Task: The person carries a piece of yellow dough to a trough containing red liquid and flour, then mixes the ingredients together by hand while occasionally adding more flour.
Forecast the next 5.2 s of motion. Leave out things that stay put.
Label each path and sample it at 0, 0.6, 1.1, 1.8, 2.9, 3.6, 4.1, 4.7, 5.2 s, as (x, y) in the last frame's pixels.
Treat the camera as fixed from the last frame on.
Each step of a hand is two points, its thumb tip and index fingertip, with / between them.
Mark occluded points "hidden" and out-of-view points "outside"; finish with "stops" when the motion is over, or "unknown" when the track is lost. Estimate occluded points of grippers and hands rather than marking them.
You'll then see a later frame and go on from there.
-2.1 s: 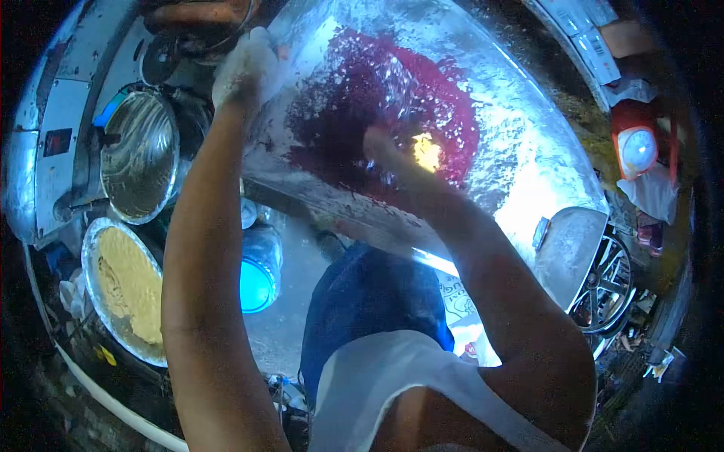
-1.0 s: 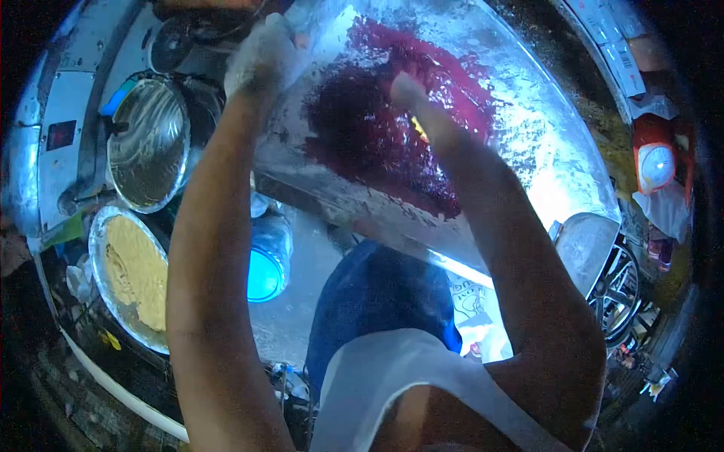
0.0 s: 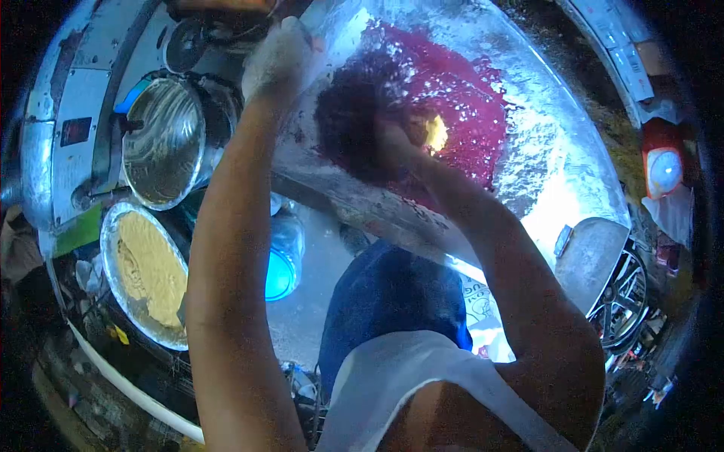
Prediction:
right hand: (372, 122)/(368, 114) (368, 116)/(365, 113) (362, 61)/(366, 59) (331, 93)/(333, 85) (407, 150)/(410, 151) (416, 145)/(419, 143) (425, 107)/(429, 109) (468, 137)/(470, 141) (429, 176)/(432, 182)

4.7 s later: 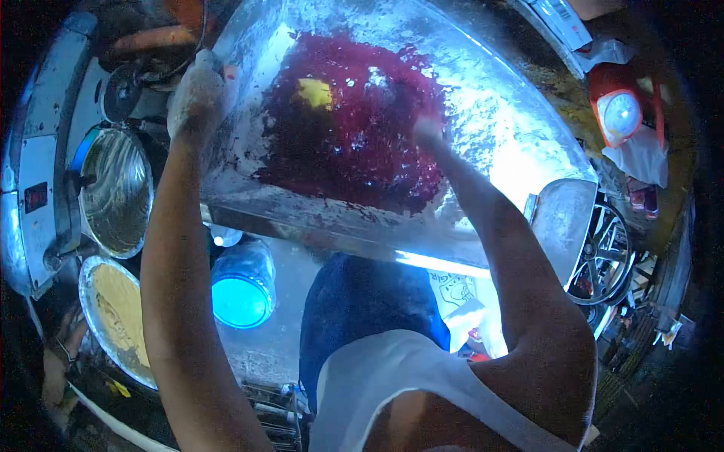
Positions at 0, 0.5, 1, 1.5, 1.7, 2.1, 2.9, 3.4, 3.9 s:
lump of yellow dough: (315, 93) (315, 93) (315, 93) (315, 93) (315, 93) (315, 93) (325, 119) (330, 145) (327, 161)
right hand: (409, 128)/(412, 132) (377, 175)/(381, 180) (386, 143)/(388, 144) (412, 124)/(413, 123) (403, 127)/(405, 125) (337, 145)/(334, 141) (334, 133)/(332, 126) (333, 163)/(328, 150) (349, 157)/(352, 156)

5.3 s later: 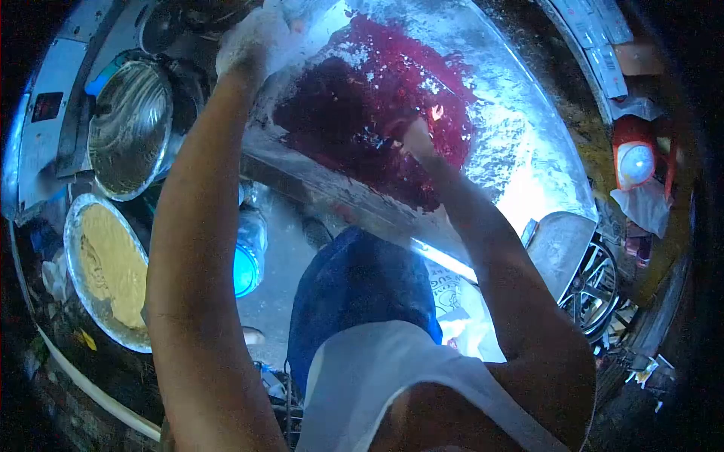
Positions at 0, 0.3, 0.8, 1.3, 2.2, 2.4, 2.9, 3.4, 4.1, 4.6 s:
right hand: (397, 127)/(394, 125) (401, 149)/(400, 148) (391, 114)/(384, 109) (391, 149)/(391, 150) (396, 98)/(393, 97) (369, 88)/(364, 88) (360, 106)/(358, 103) (359, 102)/(356, 97) (378, 110)/(377, 107) (359, 111)/(357, 109)

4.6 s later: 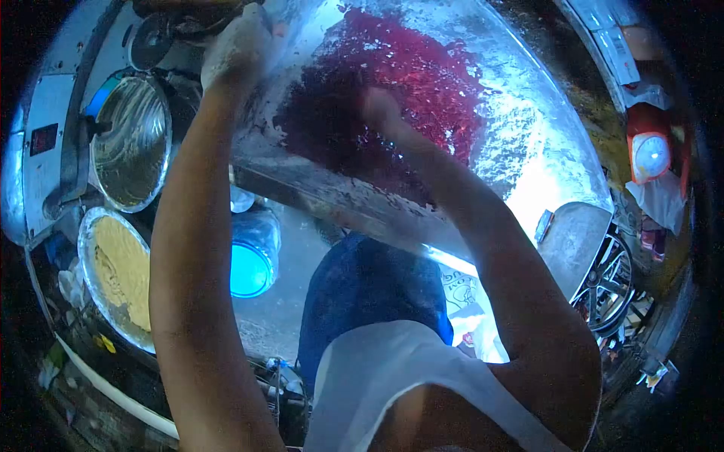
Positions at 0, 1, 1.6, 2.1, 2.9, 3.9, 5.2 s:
right hand: (361, 108)/(359, 105) (373, 125)/(372, 121) (352, 140)/(352, 134) (430, 101)/(436, 100) (372, 98)/(375, 99) (365, 146)/(365, 146) (358, 141)/(364, 140)

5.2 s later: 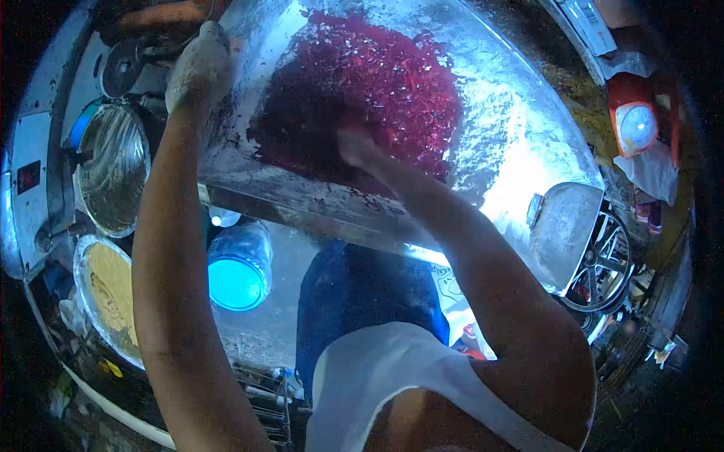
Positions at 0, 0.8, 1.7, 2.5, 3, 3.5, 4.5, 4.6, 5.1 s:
left hand: (236, 38)/(212, 38) (233, 38)/(210, 41) (234, 37)/(212, 36) (226, 49)/(216, 45) (236, 39)/(214, 39) stops
right hand: (336, 144)/(342, 143) (376, 129)/(371, 119) (371, 116)/(373, 113) (336, 68)/(340, 65) (341, 158)/(340, 154) (387, 119)/(391, 119) (363, 153)/(363, 152) (376, 141)/(377, 141) (395, 122)/(399, 124)

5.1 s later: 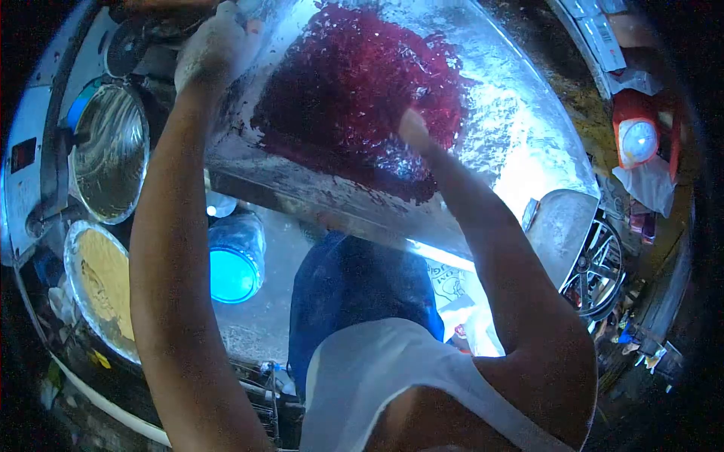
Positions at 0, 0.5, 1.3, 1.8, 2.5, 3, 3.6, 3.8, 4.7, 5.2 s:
right hand: (398, 120)/(402, 121) (338, 87)/(337, 85) (406, 103)/(410, 103) (368, 142)/(366, 143) (385, 129)/(388, 126) (322, 66)/(328, 67) (416, 115)/(416, 115) (414, 114)/(415, 113) (357, 146)/(359, 140) (401, 144)/(401, 141)

